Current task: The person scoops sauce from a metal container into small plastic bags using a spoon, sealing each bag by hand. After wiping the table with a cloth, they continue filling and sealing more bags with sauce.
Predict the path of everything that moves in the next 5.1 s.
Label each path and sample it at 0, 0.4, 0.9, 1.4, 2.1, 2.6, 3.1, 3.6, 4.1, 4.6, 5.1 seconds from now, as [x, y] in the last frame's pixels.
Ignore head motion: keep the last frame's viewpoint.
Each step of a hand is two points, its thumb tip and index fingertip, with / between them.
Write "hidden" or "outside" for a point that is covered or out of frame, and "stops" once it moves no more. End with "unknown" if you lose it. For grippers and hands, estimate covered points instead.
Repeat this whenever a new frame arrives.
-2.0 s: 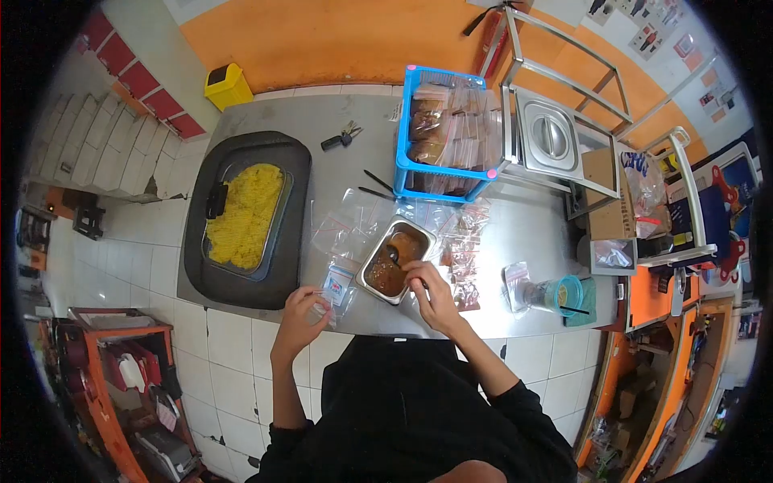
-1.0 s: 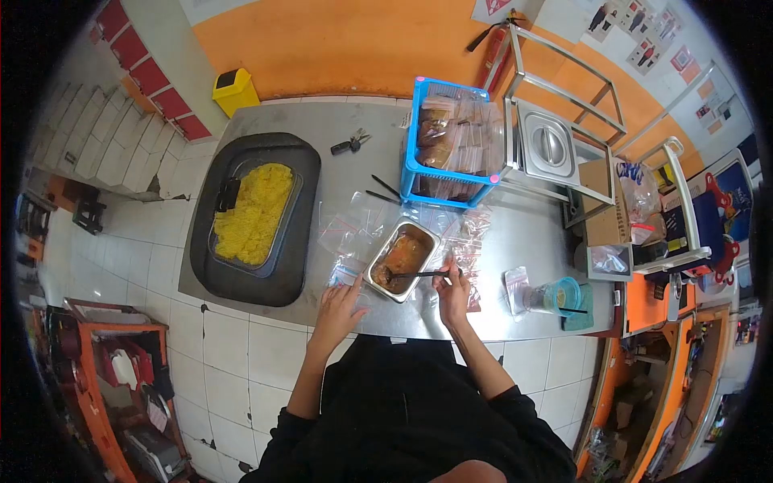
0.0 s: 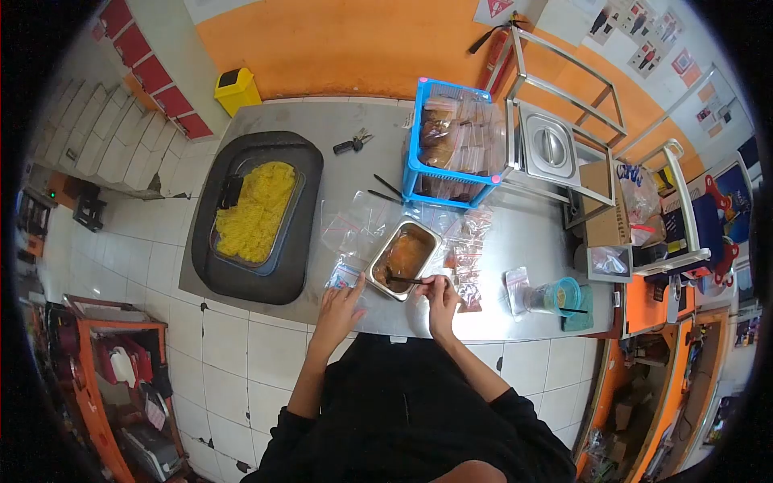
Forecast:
black long-handled spoon: [409, 280] [419, 271] [427, 272] [410, 275] [418, 275] [424, 271] [430, 276] [410, 287] [423, 273] [424, 273] [412, 295]
left hand: [363, 310]/[362, 271] [363, 309]/[362, 271] [362, 309]/[362, 272] [363, 309]/[362, 272] [364, 310]/[362, 272] [359, 308]/[358, 270] [352, 301]/[348, 274] [351, 303]/[345, 277] [352, 301]/[345, 266] [350, 301]/[345, 271] [348, 300]/[340, 271]
right hand: [440, 274]/[425, 278] [459, 263]/[451, 259] [470, 269]/[460, 269] [421, 290]/[418, 287] [454, 265]/[443, 267] [464, 263]/[455, 260] [468, 273]/[460, 274] [444, 282]/[436, 283] [459, 273]/[451, 275] [462, 276]/[454, 277] [454, 303]/[443, 301]

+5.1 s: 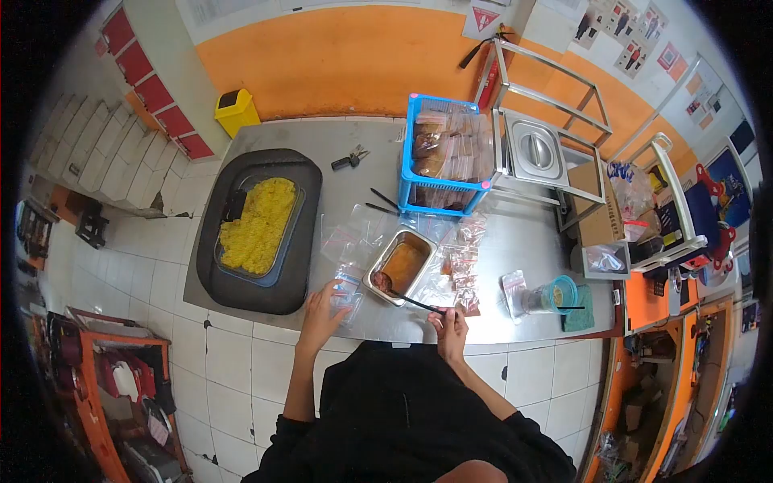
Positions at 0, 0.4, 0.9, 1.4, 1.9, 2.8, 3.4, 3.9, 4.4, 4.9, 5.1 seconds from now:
black long-handled spoon: [411, 301] [413, 298] [420, 278] [428, 275] [446, 225] [340, 214] [351, 224] [362, 234] [441, 199] [466, 198] [476, 217]
small clear zip bag: [337, 298] [338, 298] [345, 287] [349, 277] [370, 250] [385, 248] [385, 247] [392, 246] [392, 247] [393, 250] [380, 247]
left hand: [348, 307]/[339, 279] [351, 305]/[340, 278] [356, 286]/[345, 265] [358, 281]/[347, 259] [383, 256]/[369, 226] [403, 249]/[386, 226] [401, 249]/[379, 216] [405, 247]/[382, 215] [406, 251]/[385, 220] [406, 255]/[385, 223] [394, 249]/[369, 221]
right hand: [451, 306]/[441, 306] [450, 298]/[440, 299] [457, 282]/[452, 283] [468, 272]/[462, 274] [494, 181]/[485, 191] [345, 230]/[358, 221] [359, 250]/[363, 239] [367, 240]/[378, 229] [478, 140]/[474, 155] [522, 174]/[512, 182] [534, 200]/[520, 206]

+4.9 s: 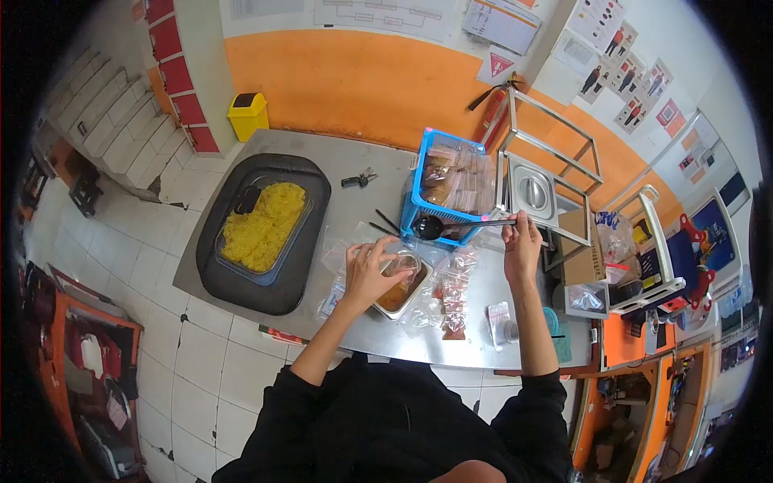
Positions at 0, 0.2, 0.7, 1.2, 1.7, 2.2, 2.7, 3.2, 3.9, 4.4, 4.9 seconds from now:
black long-handled spoon: [471, 223] [477, 242] [420, 294] stops
small clear zip bag: [399, 263] [388, 258] [389, 258] [386, 254] [396, 257] [394, 257] [395, 255] [382, 256] [402, 262] [406, 262] [425, 272]
left hand: [410, 269]/[395, 238] [400, 263]/[382, 233] [397, 260]/[375, 230] [392, 256]/[372, 226] [399, 261]/[383, 232] [402, 261]/[382, 228] [399, 259]/[379, 226] [395, 257]/[370, 226] [386, 259]/[393, 251] [390, 252]/[398, 247] [417, 261]/[419, 254]
right hand: [522, 208]/[513, 214] [529, 232]/[516, 237] [425, 257]/[416, 236] [418, 255]/[410, 234] [413, 244]/[419, 236] [409, 249]/[412, 244] [411, 262]/[409, 252] [429, 257]/[428, 243] [419, 250]/[416, 244] [417, 257]/[418, 254] [431, 265]/[433, 261]

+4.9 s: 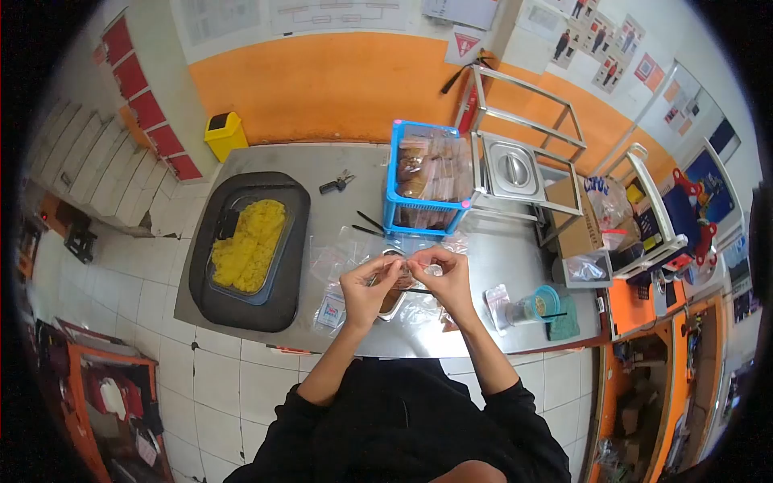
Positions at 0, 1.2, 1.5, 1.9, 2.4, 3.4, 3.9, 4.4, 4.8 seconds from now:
black long-handled spoon: [419, 291] [419, 291] [419, 291] [419, 291] [419, 291] [419, 291] [419, 291] [400, 286] [399, 279]
small clear zip bag: [405, 272] [444, 321] hidden hidden hidden hidden hidden hidden hidden
small clear zip bag: hidden hidden [477, 300] [356, 283] [296, 294] [342, 302] [368, 281] [314, 289] [337, 275]
left hand: [394, 263]/[396, 254] [342, 304]/[323, 281] [348, 317]/[338, 297] [347, 296]/[337, 272] [288, 316]/[285, 307] [331, 300]/[330, 298] [367, 308]/[361, 295] [329, 287]/[324, 282] [346, 270]/[341, 268]
right hand: [410, 264]/[411, 259] [424, 308]/[422, 303] [465, 291]/[458, 289] [364, 274]/[354, 269] [303, 285]/[299, 267] [343, 299]/[351, 299] [373, 277]/[387, 278] [423, 287]/[420, 287] [400, 293]/[401, 287]

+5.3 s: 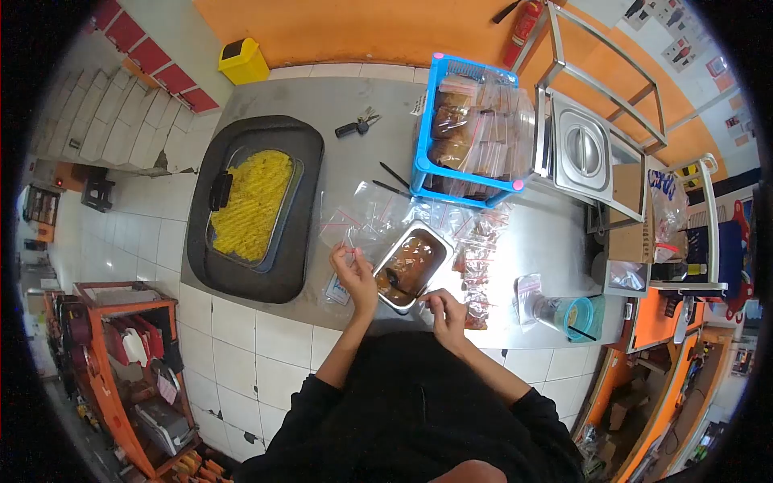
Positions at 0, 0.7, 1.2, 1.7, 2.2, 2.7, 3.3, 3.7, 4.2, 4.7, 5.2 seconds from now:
black long-handled spoon: [407, 291] [425, 282] [429, 281] [421, 294] [422, 286] [427, 272] [429, 272] [432, 272] [447, 260] [472, 233] [428, 298]
small clear zip bag: [350, 248] [352, 253] [340, 261] [321, 271] [341, 278] [306, 272] [294, 272] [302, 273] [342, 269] [384, 262] [394, 276]
left hand: [359, 248]/[351, 246] [359, 252]/[352, 250] [348, 253]/[341, 252] [326, 265]/[319, 262] [341, 272]/[335, 266] [311, 269]/[307, 268] [295, 271]/[290, 273] [313, 272]/[296, 266] [362, 273]/[346, 249] [397, 268]/[374, 226] [414, 285]/[388, 234]
right hand: [428, 296]/[424, 295] [475, 277]/[462, 281] [477, 281]/[466, 285] [472, 290]/[454, 293] [471, 280]/[453, 284] [466, 277]/[456, 278] [459, 284]/[453, 282] [477, 278]/[466, 278] [495, 261]/[483, 265] [553, 203]/[532, 213] [478, 239]/[473, 248]

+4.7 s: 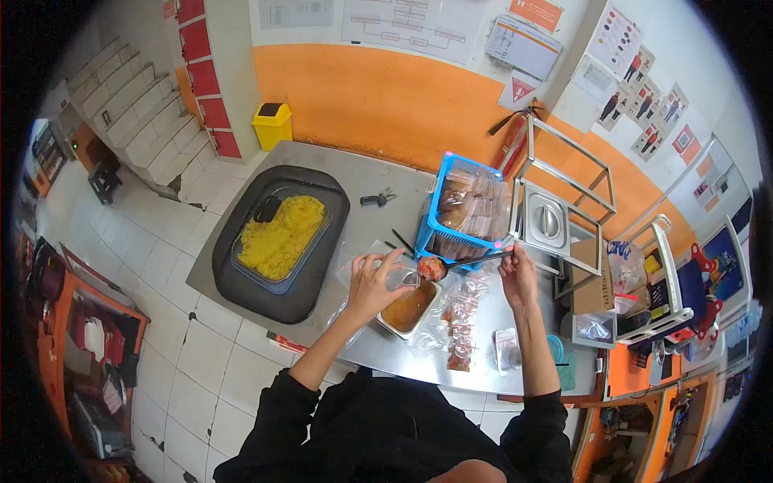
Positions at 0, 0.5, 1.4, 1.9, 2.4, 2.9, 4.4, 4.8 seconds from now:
black long-handled spoon: [467, 261] [451, 259] [425, 281] [428, 283] [462, 262] [435, 305] [428, 330] [428, 330]
small clear zip bag: [403, 277] [414, 280] [412, 282] [414, 283] [413, 282] [397, 286] [424, 291] [428, 297]
left hand: [411, 285]/[402, 247] [426, 291]/[416, 246] [422, 286]/[408, 241] [423, 287]/[409, 240] [424, 294]/[411, 243] [406, 291]/[389, 249] [417, 280]/[418, 274] [425, 284]/[427, 276]
right hand: [521, 239]/[508, 246] [480, 221]/[476, 233] [425, 292]/[431, 285] [436, 284]/[439, 284] [511, 222]/[496, 239] [476, 292]/[459, 299] [437, 287]/[436, 283] [438, 289]/[438, 285]

